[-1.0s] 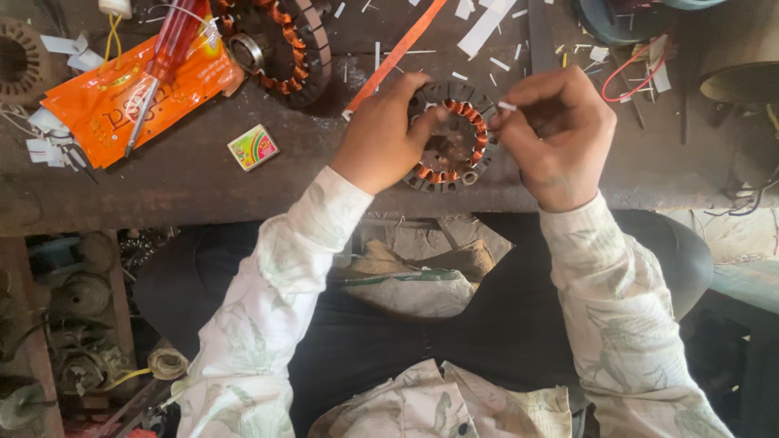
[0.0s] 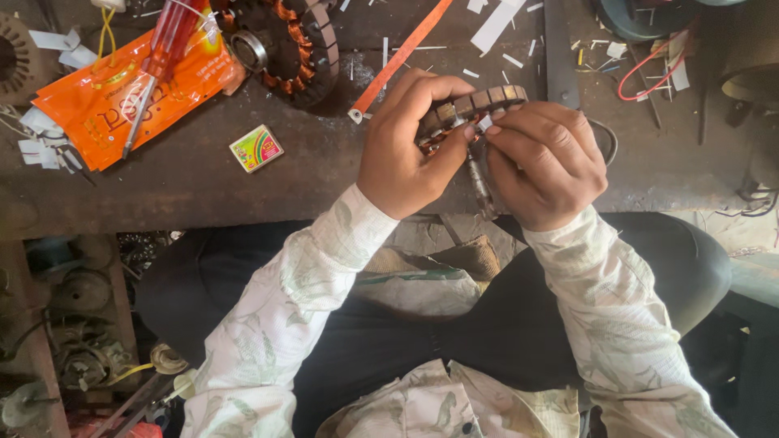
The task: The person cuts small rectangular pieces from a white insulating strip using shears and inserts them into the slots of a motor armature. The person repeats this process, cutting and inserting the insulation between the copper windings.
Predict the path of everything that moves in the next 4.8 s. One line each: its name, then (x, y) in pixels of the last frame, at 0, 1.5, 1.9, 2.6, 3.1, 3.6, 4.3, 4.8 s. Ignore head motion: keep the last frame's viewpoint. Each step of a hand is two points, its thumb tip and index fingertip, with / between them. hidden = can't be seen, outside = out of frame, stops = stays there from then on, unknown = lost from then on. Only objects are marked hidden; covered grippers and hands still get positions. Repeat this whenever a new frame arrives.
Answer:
small white insulation piece: (484, 123) (487, 123) (489, 127) (492, 126) (483, 131) (476, 136) (477, 139) hidden
left hand: (464, 127)/(462, 93) (468, 137)/(471, 96) (473, 141)/(476, 98) (473, 141)/(477, 98) (472, 137)/(475, 98) (472, 146)/(456, 104) (470, 140)/(459, 113) (466, 148)/(469, 113)
right hand: (493, 131)/(497, 127) (503, 131)/(501, 127) (504, 131)/(502, 127) (499, 135)/(496, 125) (508, 139)/(502, 125) (487, 137)/(495, 95) (484, 145)/(495, 117) (484, 140)/(496, 105)

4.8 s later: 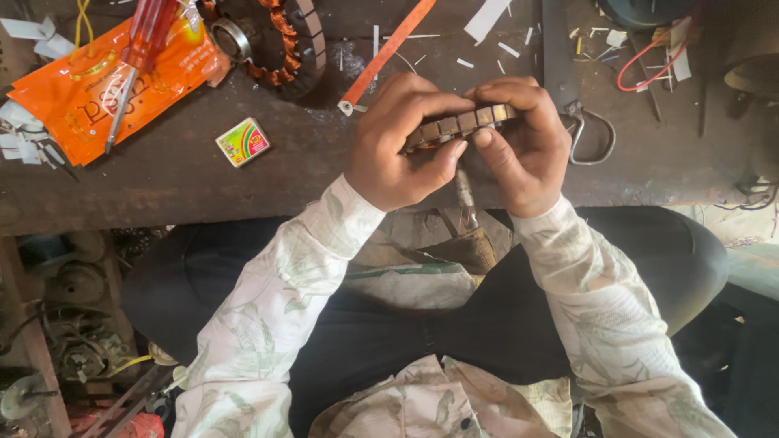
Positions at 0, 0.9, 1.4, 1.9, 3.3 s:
round motor armature with copper windings and shaft: (459, 127) (459, 171) (460, 173) (462, 171) (459, 162)
left hand: (458, 142)/(460, 106) (462, 189)/(465, 148) (465, 203)/(467, 160) (466, 198)/(467, 164) (465, 170)/(464, 144)
right hand: (476, 134)/(489, 97) (471, 177)/(489, 140) (470, 185)/(492, 150) (471, 180)/(491, 144) (470, 161)/(492, 124)

